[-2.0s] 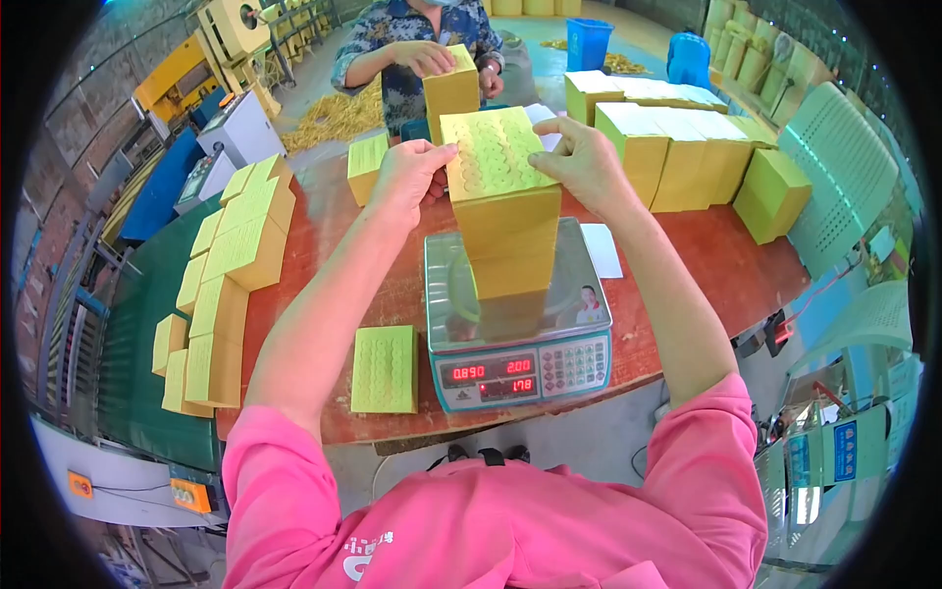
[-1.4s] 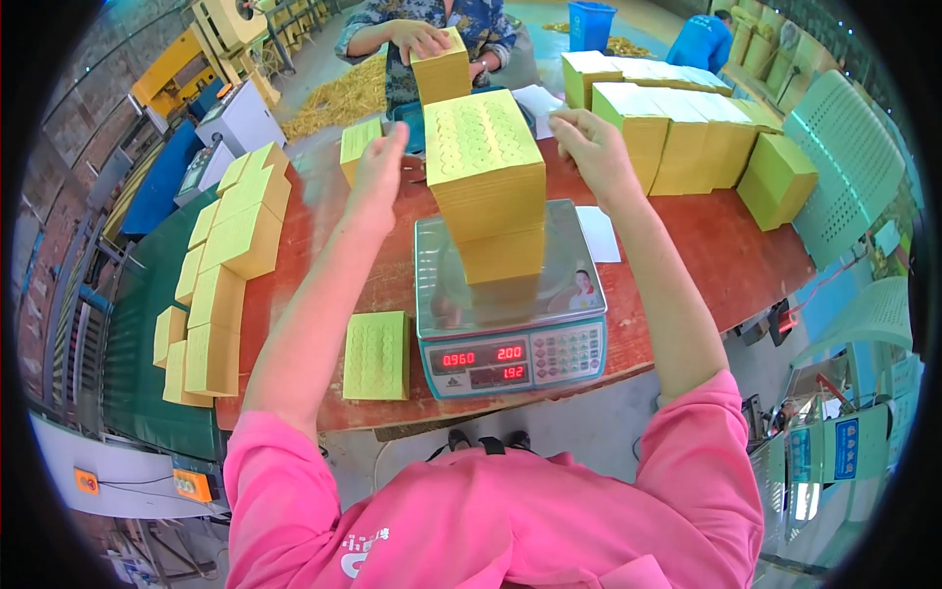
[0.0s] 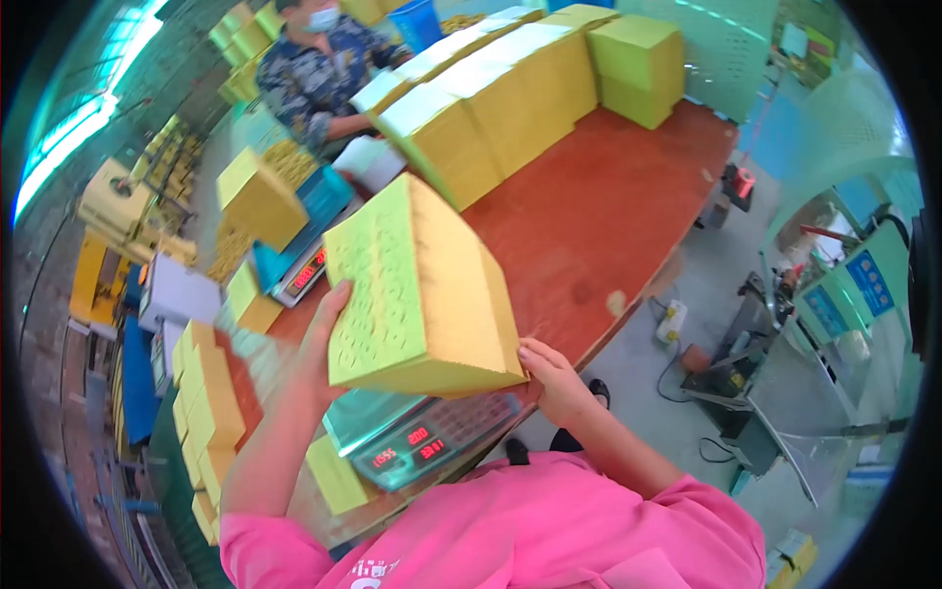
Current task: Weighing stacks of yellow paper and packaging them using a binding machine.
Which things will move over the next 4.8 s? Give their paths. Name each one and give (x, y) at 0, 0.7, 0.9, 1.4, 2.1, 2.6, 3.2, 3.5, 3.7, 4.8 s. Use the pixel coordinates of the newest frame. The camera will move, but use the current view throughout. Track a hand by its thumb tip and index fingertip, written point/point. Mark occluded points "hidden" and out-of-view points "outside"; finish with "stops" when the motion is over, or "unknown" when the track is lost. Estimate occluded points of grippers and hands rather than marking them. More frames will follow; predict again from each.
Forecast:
tall stack of yellow paper: (422, 294) (599, 103) (598, 92) (602, 102) stops
block of yellow paper: (219, 417) (219, 417) (219, 417) (219, 417) (219, 417) (219, 417) (221, 418) (250, 456) (271, 490) (297, 547)
block of yellow paper: (210, 371) (210, 371) (210, 371) (210, 371) (210, 371) (210, 371) (207, 373) (234, 404) (252, 434) (254, 485)
left hand: (341, 286)/(380, 283) (589, 89)/(578, 109) (588, 73)/(581, 97) (520, 176)/(504, 183) (283, 544)/(293, 532) (213, 452)/(202, 444) (223, 404)/(204, 401) (258, 447)/(235, 440) (284, 488)/(256, 474) (276, 557)/(285, 527)
right hand: (522, 348)/(499, 346) (642, 150)/(647, 141) (624, 165)/(629, 144) (630, 166)/(622, 156) (287, 515)/(274, 509) (198, 412)/(194, 402) (202, 367)/(203, 350) (226, 398)/(223, 378) (245, 423)/(237, 400) (326, 567)/(316, 539)

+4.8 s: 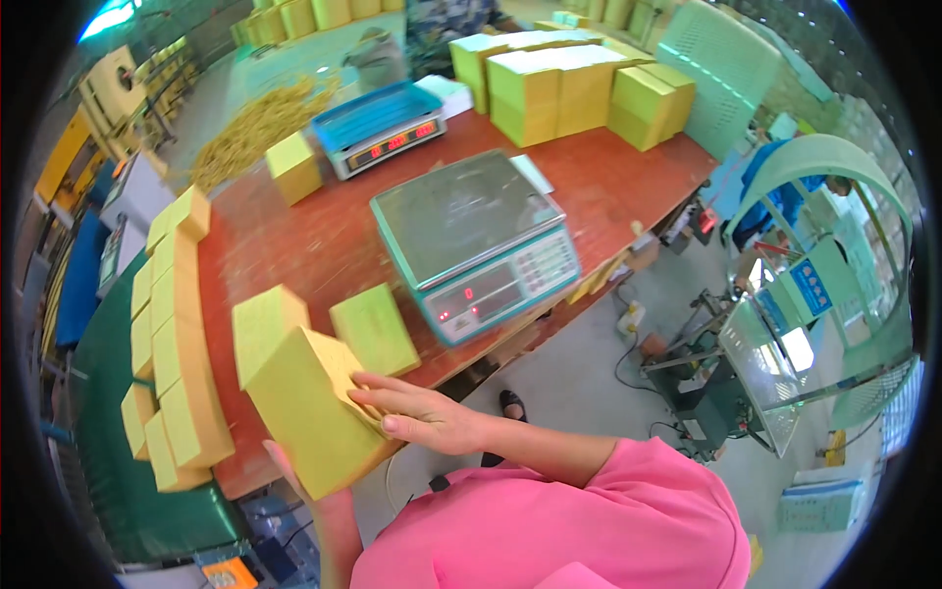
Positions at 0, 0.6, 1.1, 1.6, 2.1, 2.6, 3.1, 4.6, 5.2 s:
block of yellow paper: (321, 412) (463, 181) (471, 198) stops
block of yellow paper: (269, 327) (269, 327) (272, 350) (283, 437) (306, 478) (338, 443) (477, 115) (445, 137) (459, 147)
left hand: (269, 442)/(291, 399) (409, 235)/(444, 216) (298, 349)/(242, 334) (303, 479)/(284, 424) (287, 508)/(304, 480) (307, 486)/(308, 454) (440, 96)/(438, 112) (400, 175)/(403, 170) (318, 301)/(351, 275)
right hand: (383, 424)/(359, 394) (483, 183)/(467, 159) (498, 197)/(474, 167) (284, 396)/(268, 365) (329, 462)/(327, 440) (389, 392)/(387, 379) (502, 106)/(489, 124) (488, 137)/(461, 148) (597, 212)/(570, 214)

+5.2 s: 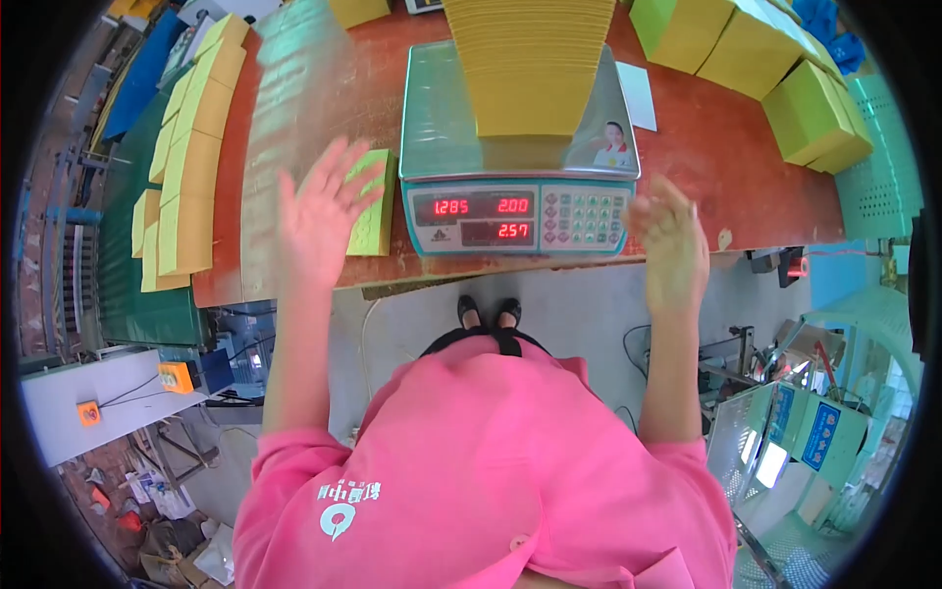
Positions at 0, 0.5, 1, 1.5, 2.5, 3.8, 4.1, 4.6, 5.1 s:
thin bunch of yellow sheets: hidden hidden hidden (351, 206) (345, 215) outside stops
left hand: (275, 170)/(339, 139) (284, 235)/(342, 220) (281, 226)/(329, 216) (353, 263)/(349, 235) (337, 273)/(333, 270) outside outside outside (398, 25)/(409, 37)
right hand: (687, 206)/(655, 182) (622, 259)/(597, 246) (600, 261)/(576, 247) (565, 259)/(541, 247) (445, 283)/(429, 281) outside outside outside outside

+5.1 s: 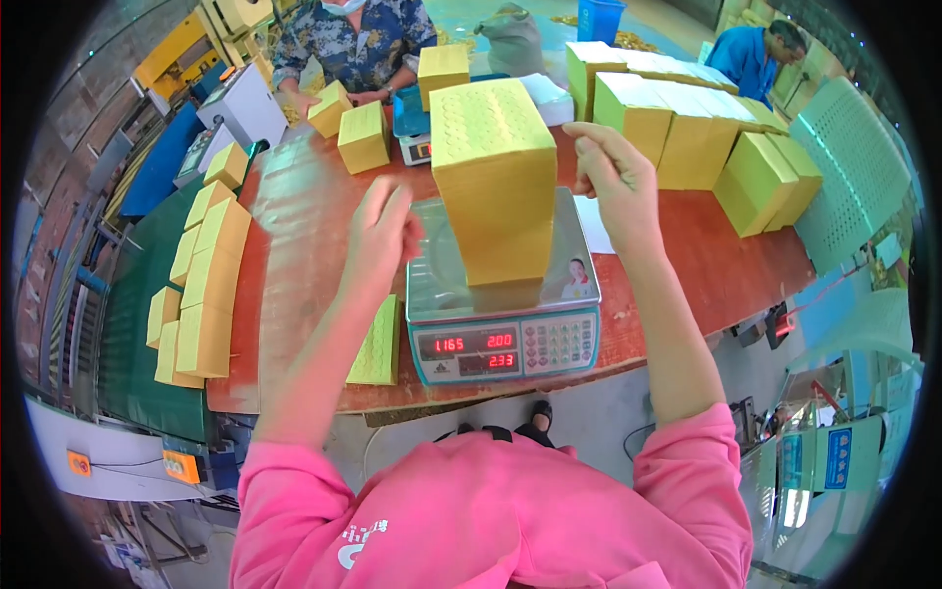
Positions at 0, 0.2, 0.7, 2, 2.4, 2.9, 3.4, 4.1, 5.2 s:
block of yellow paper: (503, 250) (503, 250) (503, 250) (502, 252) (569, 279) (678, 261) (715, 227) (714, 198) (714, 198)
block of yellow paper: (493, 162) (493, 162) (493, 162) (503, 171) (593, 199) (694, 196) (735, 170) stops
block of yellow paper: (203, 340) (203, 340) (203, 340) (203, 340) (203, 340) (203, 340) (203, 340) (203, 340) (232, 357)
thin bunch of yellow sheets: (489, 119) (489, 119) hidden (483, 150) (584, 173) (691, 189) (733, 160) hidden hidden
left hand: (407, 190)/(415, 199) (364, 293)/(372, 298) (344, 342)/(357, 345) (470, 130)/(483, 148) (592, 154)/(602, 178) (698, 176)/(695, 190) (720, 154)/(714, 167) (727, 190)/(711, 192) (222, 340)/(210, 329)
right hand: (581, 144)/(567, 137) (625, 229)/(609, 221) (614, 323)/(600, 316) (546, 193)/(537, 181) (611, 281)/(587, 285) (710, 250)/(690, 252) (729, 255)/(726, 254) (708, 255)/(703, 249) (316, 454)/(313, 450)

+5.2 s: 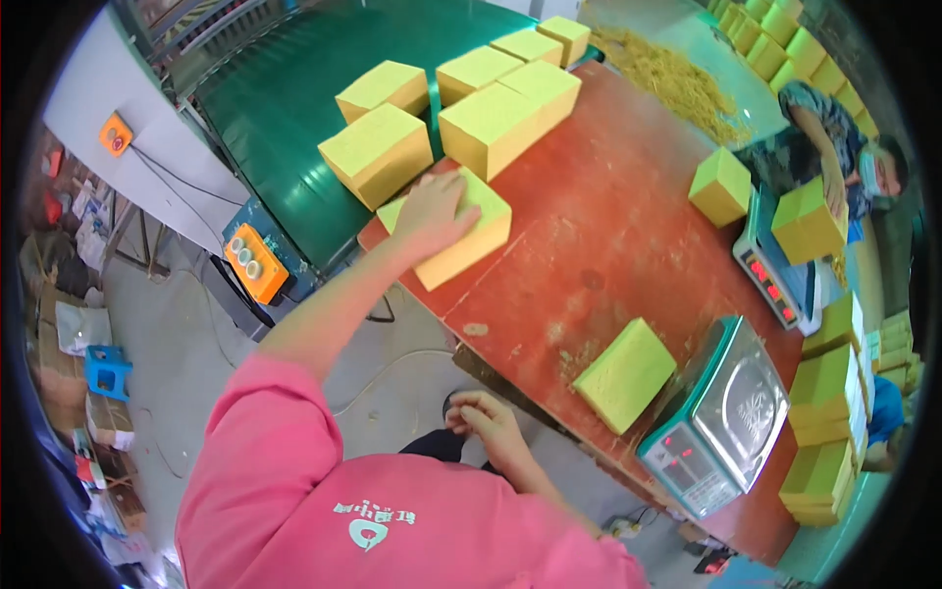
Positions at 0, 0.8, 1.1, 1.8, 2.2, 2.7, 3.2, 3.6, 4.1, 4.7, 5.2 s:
block of yellow paper: (449, 225) (764, 432) (779, 415) (751, 419) stops
block of yellow paper: (487, 130) (487, 130) (487, 130) (495, 136) (537, 260) (515, 364) (523, 430) (811, 423) (806, 390) stops
left hand: (475, 210)/(462, 179) (731, 393)/(732, 384) (757, 371)/(759, 386) (511, 140)/(465, 106) (515, 292)/(540, 222) (482, 374)/(457, 329) (489, 430)/(496, 399) (831, 411)/(816, 378) (828, 358)/(806, 344) (801, 353)/(787, 333) (758, 339)/(749, 333)
right hand: (463, 412)/(454, 400) (739, 475)/(771, 446) (782, 433)/(793, 412) (667, 390)/(680, 362) (599, 308)/(613, 270) (542, 363)/(560, 338) (582, 435)/(585, 402) (819, 450)/(811, 419) (814, 413)/(797, 405) (807, 423)/(799, 397) (793, 434)/(789, 411)

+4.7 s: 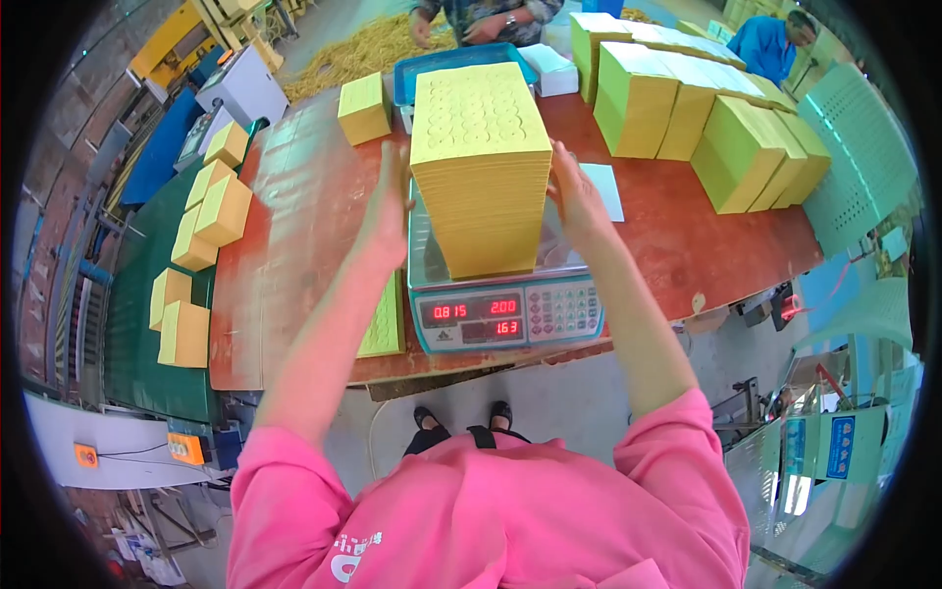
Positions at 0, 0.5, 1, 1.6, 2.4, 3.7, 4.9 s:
thin bunch of yellow sheets: hidden hidden (364, 310) (364, 310) (364, 310) (363, 317) (477, 83)
left hand: (405, 139)/(418, 136) (375, 184)/(408, 177) (325, 389)/(348, 385) (300, 392)/(319, 387) (350, 362)/(349, 351) (354, 371)/(354, 366) (427, 79)/(418, 101)
right hand: (561, 146)/(539, 141) (564, 171)/(546, 161) (555, 377)/(540, 374) (424, 393)/(415, 392) (350, 400)/(347, 395) (424, 394)/(416, 389) (519, 85)/(530, 59)

